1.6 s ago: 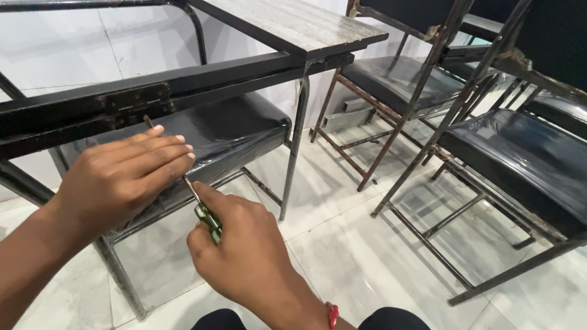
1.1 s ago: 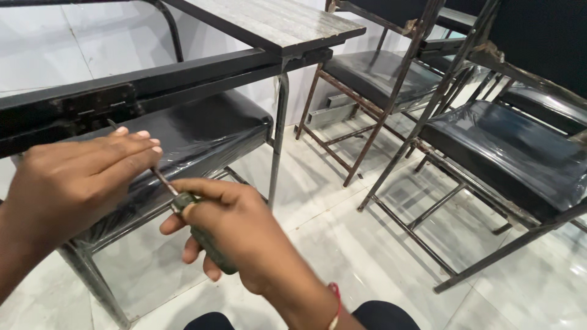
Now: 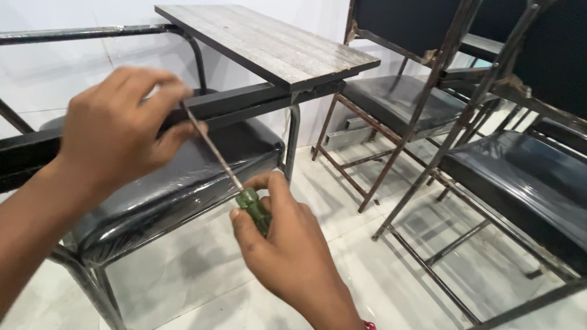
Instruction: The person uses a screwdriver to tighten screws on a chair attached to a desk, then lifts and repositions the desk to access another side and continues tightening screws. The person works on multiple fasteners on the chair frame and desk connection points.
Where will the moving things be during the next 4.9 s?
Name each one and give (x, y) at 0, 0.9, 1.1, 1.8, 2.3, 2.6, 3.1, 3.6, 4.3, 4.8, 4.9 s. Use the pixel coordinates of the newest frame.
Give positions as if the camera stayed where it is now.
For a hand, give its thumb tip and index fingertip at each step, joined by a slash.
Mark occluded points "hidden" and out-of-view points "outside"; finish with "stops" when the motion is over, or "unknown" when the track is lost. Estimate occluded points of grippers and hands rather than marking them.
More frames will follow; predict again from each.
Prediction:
green-handled screwdriver: (238, 186) outside (294, 2) (301, 4) outside outside outside outside outside outside outside
black chair with grey folding desk: (188, 151) (179, 55) (177, 44) (132, 22) outside outside outside outside outside outside outside
left hand: (202, 134)/(179, 91) (224, 48)/(181, 83) (228, 48)/(180, 71) (134, 47)/(126, 49) outside outside unknown
right hand: (240, 216)/(252, 197) (287, 9)/outside (293, 14)/(312, 5) (296, 2)/(315, 10) outside outside outside outside outside outside outside

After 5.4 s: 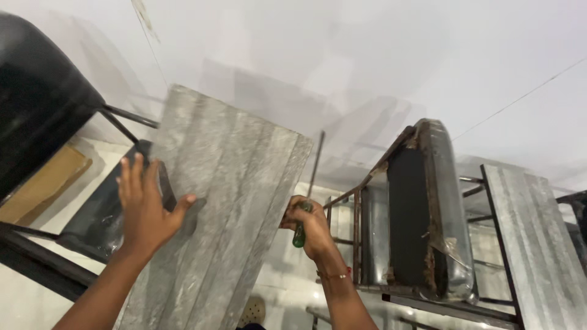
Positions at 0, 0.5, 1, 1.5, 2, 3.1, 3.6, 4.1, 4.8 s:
green-handled screwdriver: (307, 202) (124, 246) outside outside hidden outside outside outside (143, 239)
black chair with grey folding desk: (124, 202) (4, 249) (91, 304) (177, 325) (136, 299) (68, 267) (94, 264) outside (73, 298)
left hand: (201, 195)/(159, 155) outside unknown
right hand: (287, 211)/(284, 207) (97, 302)/(103, 299) outside outside unknown

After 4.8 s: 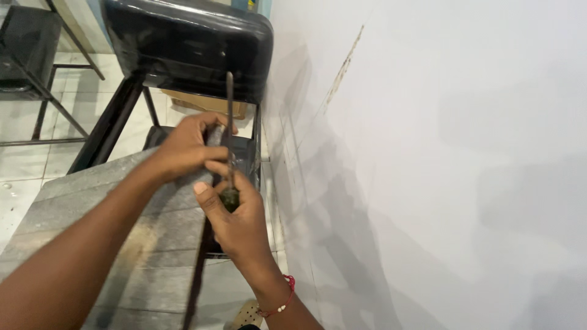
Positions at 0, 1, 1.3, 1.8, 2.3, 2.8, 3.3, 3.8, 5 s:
green-handled screwdriver: (229, 165) (310, 236) (305, 222) (308, 206) (292, 171) (289, 164) (295, 165) (298, 169) (245, 183)
black chair with grey folding desk: (179, 151) (275, 213) (270, 184) (275, 148) (278, 130) (267, 116) (258, 122) (248, 124) (276, 140)
left hand: (225, 154)/(231, 136) (278, 241)/(276, 210) (255, 237)/(250, 210) (247, 210)/(239, 189) (214, 171)/(200, 153) (207, 168)/(181, 157) (202, 161)/(192, 177) (205, 167)/(192, 179) (227, 173)/(211, 188)
right hand: (199, 187)/(205, 169) (293, 245)/(294, 247) (297, 233)/(298, 233) (301, 214)/(307, 211) (300, 182)/(297, 171) (297, 175)/(297, 166) (299, 172)/(299, 166) (302, 175)/(303, 170) (244, 197)/(249, 195)

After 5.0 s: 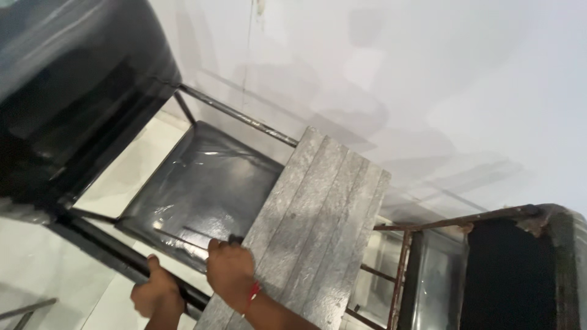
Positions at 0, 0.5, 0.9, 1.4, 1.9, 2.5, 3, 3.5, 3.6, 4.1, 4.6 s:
green-handled screwdriver: (197, 245) (215, 253) (273, 314) outside outside outside outside outside outside outside outside
black chair with grey folding desk: (206, 192) (223, 214) (247, 269) (274, 328) outside stops
right hand: (217, 260)/(218, 251) (228, 266)/(234, 260) outside/(265, 325) outside outside outside outside outside outside outside outside

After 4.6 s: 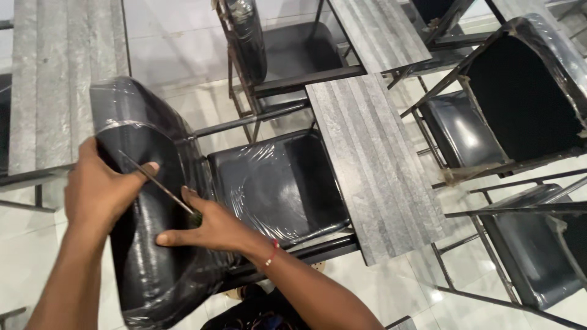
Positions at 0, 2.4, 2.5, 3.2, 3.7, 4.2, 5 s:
green-handled screwdriver: (176, 199) (209, 209) (204, 210) (193, 219) (207, 214) (272, 154) (279, 180)
black chair with grey folding desk: (271, 188) (142, 244) (144, 235) (111, 254) (137, 235) (148, 232) (143, 219)
right hand: (164, 244)/(189, 191) (229, 215)/(210, 196) (222, 217)/(202, 197) (212, 225)/(186, 205) (224, 216)/(202, 197) (265, 171)/(270, 160) (264, 185)/(272, 189)

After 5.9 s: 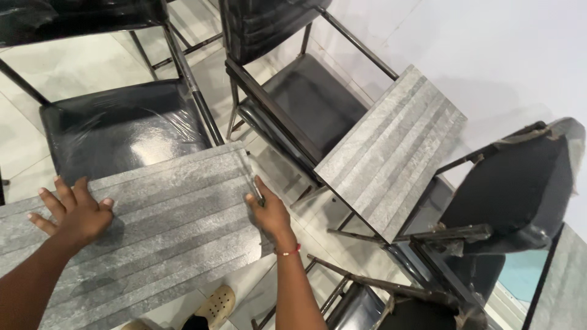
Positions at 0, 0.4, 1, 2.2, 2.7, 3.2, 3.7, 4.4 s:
green-handled screwdriver: (255, 188) (266, 206) (269, 211) (263, 205) (263, 204) (256, 208) (235, 206) (242, 202)
black chair with grey folding desk: (128, 142) (127, 145) (137, 138) (112, 125) (115, 125) (148, 129) (144, 119) (129, 125)
left hand: (111, 199)/(82, 179) (116, 208)/(88, 185) (118, 206)/(93, 181) (105, 160)/(93, 188) (107, 160)/(93, 180) (145, 171)/(116, 161) (174, 177)/(135, 169) (171, 174)/(131, 170)
right hand: (247, 195)/(258, 178) (250, 210)/(257, 211) (253, 213)/(261, 222) (244, 205)/(253, 212) (245, 206)/(253, 215) (242, 211)/(247, 214) (224, 214)/(228, 218) (228, 210)/(232, 213)

